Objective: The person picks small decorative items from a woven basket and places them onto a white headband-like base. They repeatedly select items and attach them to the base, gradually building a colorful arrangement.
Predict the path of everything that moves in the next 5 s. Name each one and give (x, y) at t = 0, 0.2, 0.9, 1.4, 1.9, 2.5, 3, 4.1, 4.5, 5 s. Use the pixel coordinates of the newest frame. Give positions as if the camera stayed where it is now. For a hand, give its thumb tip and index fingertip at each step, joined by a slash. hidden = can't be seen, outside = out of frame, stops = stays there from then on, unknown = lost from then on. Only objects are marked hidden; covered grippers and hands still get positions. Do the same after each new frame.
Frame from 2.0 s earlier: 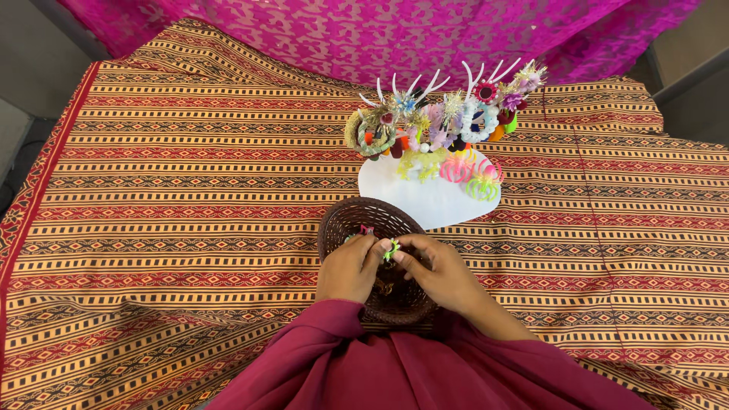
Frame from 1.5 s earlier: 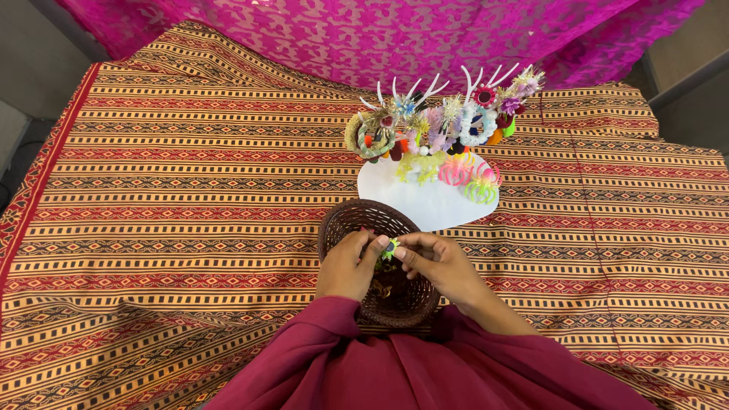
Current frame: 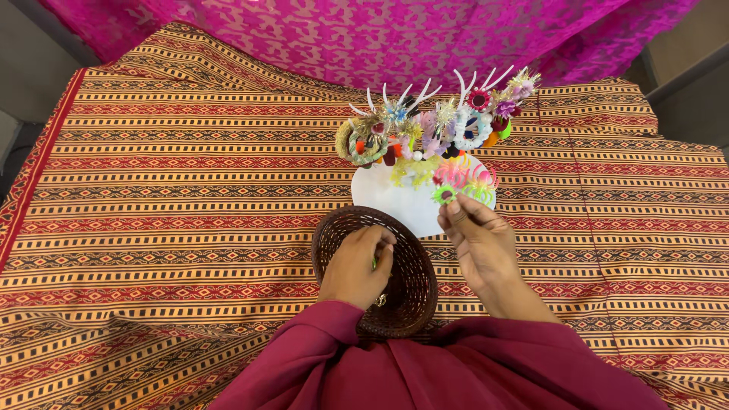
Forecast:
large green flower clip: (445, 195) (481, 157) (504, 110) (502, 103) (504, 90) stops
left hand: (388, 250)/(389, 242) (419, 211)/(426, 195) (476, 125)/(487, 67) (476, 127)/(488, 68) (475, 130)/(491, 70) (470, 129)/(488, 69) (476, 141)/(496, 92) (370, 280)/(375, 250) (376, 273)/(388, 254) (378, 249)/(384, 235)
right hand: (456, 206)/(455, 198) (486, 172)/(490, 164) (504, 129)/(517, 125) (505, 120)/(523, 129) (505, 103)/(518, 118) (503, 100)/(510, 106) (494, 124)/(511, 126) (394, 295)/(393, 255) (412, 279)/(402, 265) (397, 273)/(395, 255)

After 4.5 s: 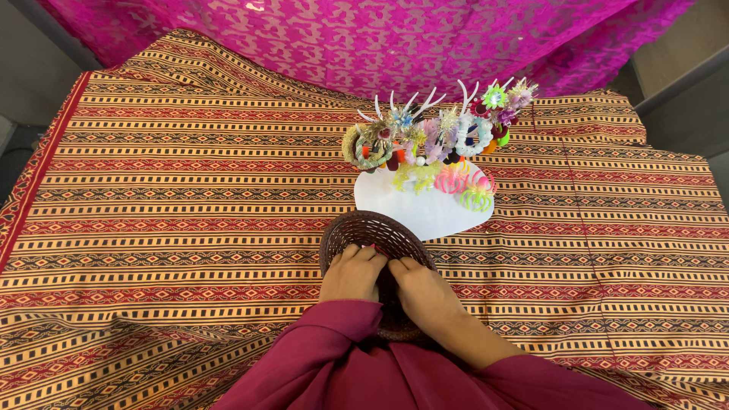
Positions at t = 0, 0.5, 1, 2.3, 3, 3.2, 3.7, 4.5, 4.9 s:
pink bow clip: (372, 247) (376, 251) (376, 259) hidden hidden hidden hidden hidden (346, 250)
left hand: (371, 278)/(383, 260) (373, 255)/(379, 241) (372, 258)/(373, 250) (368, 285)/(365, 256) (374, 256)/(367, 246) (376, 258)/(376, 246) (371, 257)/(366, 236) (367, 274)/(366, 259) (369, 288)/(369, 276)
right hand: (406, 284)/(397, 270) (392, 279)/(390, 261) (389, 260)/(386, 253) (382, 285)/(381, 267) (382, 273)/(387, 256) (386, 266)/(392, 232) (389, 260)/(397, 230) (383, 304)/(372, 279) (385, 293)/(392, 273)

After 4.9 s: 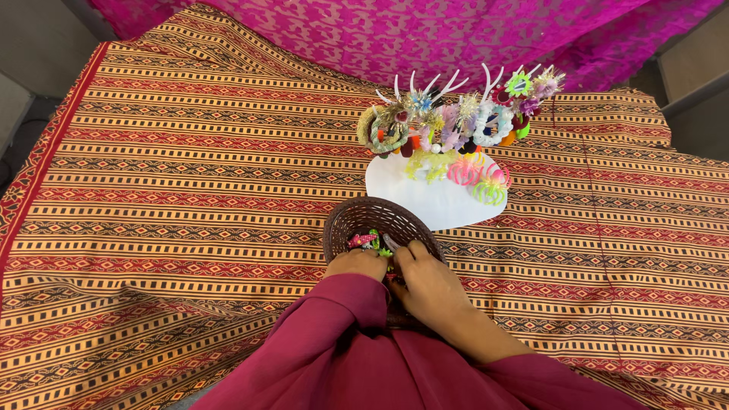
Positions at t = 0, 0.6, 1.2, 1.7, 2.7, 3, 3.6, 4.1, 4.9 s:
pink bow clip: (361, 240) (361, 240) (361, 240) (361, 240) hidden hidden hidden hidden (385, 246)
white hair clip: hidden hidden (365, 235) (365, 235) hidden hidden hidden hidden (378, 247)
left hand: (379, 278)/(379, 266) (379, 270)/(385, 259) (378, 279)/(385, 250) (380, 281)/(385, 255) (372, 252)/(368, 243) (379, 264)/(382, 250) (379, 268)/(385, 248) (378, 271)/(385, 244) (385, 263)/(394, 233)
right hand: (396, 284)/(403, 265) (407, 290)/(402, 276) (409, 277)/(399, 256) (402, 282)/(396, 265) (394, 292)/(394, 247) (410, 284)/(400, 253) (407, 291)/(399, 263) (397, 289)/(397, 257) (406, 261)/(403, 241)

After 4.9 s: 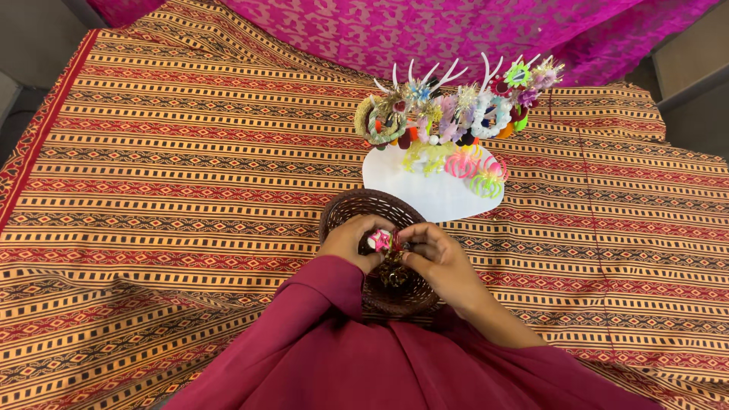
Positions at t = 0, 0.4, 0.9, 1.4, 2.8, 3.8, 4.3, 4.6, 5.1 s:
small green flower clip: hidden (399, 247) (368, 261) hidden (413, 233) (493, 128) (488, 100) (486, 91) (484, 80)
pink bow clip: (382, 240) (365, 236) (358, 240) hidden hidden hidden hidden hidden hidden
white hair clip: (375, 241) (363, 233) (350, 240) hidden hidden hidden hidden hidden hidden
left hand: (381, 258)/(390, 227) (367, 255)/(367, 212) (355, 246)/(360, 225) (352, 244)/(355, 228) (397, 232)/(401, 230) (460, 109)/(481, 64) (466, 88)/(484, 32) stops
right hand: (402, 256)/(400, 235) (419, 255)/(415, 236) (398, 262)/(396, 245) (381, 277)/(371, 255) (423, 246)/(414, 226) (501, 137)/(497, 135) (494, 107)/(495, 103) (493, 100)/(493, 99) (490, 88)/(500, 84)

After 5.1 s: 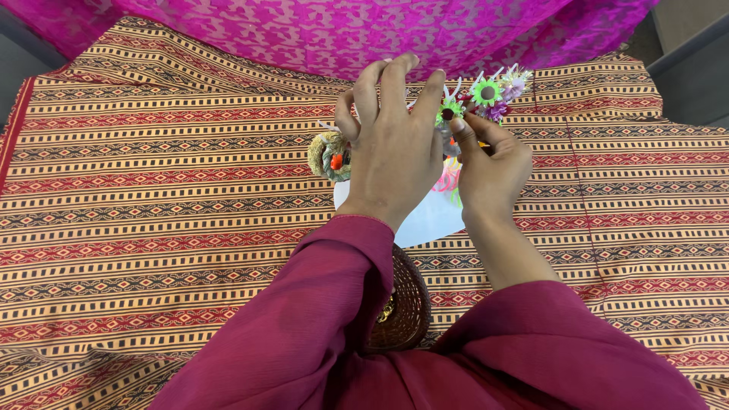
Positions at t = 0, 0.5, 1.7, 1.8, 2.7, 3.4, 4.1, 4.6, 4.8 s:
left hand: (431, 131)/(438, 76) (432, 128)/(442, 76) (361, 298)/(363, 265) (361, 299)/(359, 259) (362, 295)/(363, 276) (359, 295)/(370, 263) (367, 273)/(361, 265) (347, 252)/(351, 248) (337, 251)/(343, 248)
right hand: (455, 120)/(465, 113) (453, 118)/(461, 110) (388, 300)/(378, 281) (386, 307)/(372, 280) (393, 302)/(376, 281) (384, 286)/(380, 274) (396, 272)/(385, 264) (410, 261)/(396, 253) (413, 256)/(401, 249)

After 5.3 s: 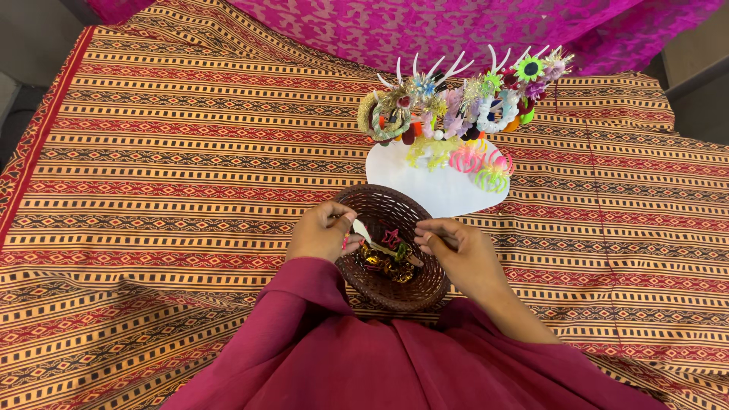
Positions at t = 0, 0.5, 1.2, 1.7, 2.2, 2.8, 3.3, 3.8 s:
pink bow clip: (345, 241) (357, 237) (383, 230) (392, 231) (398, 230) (394, 240) (354, 229) hidden
white hair clip: (361, 231) (379, 242) stops
left hand: (351, 217)/(355, 218) (356, 213)/(356, 214) (371, 215)/(375, 215) (390, 233)/(379, 227) (391, 231)/(378, 232) (383, 245)/(371, 238) (342, 234)/(343, 223) (362, 251)/(368, 221)
right hand: (427, 234)/(418, 225) (419, 235)/(409, 228) (397, 238)/(391, 228) (402, 236)/(399, 232) (408, 235)/(409, 229) (402, 246)/(401, 223) (420, 271)/(414, 254) (417, 272)/(414, 251)

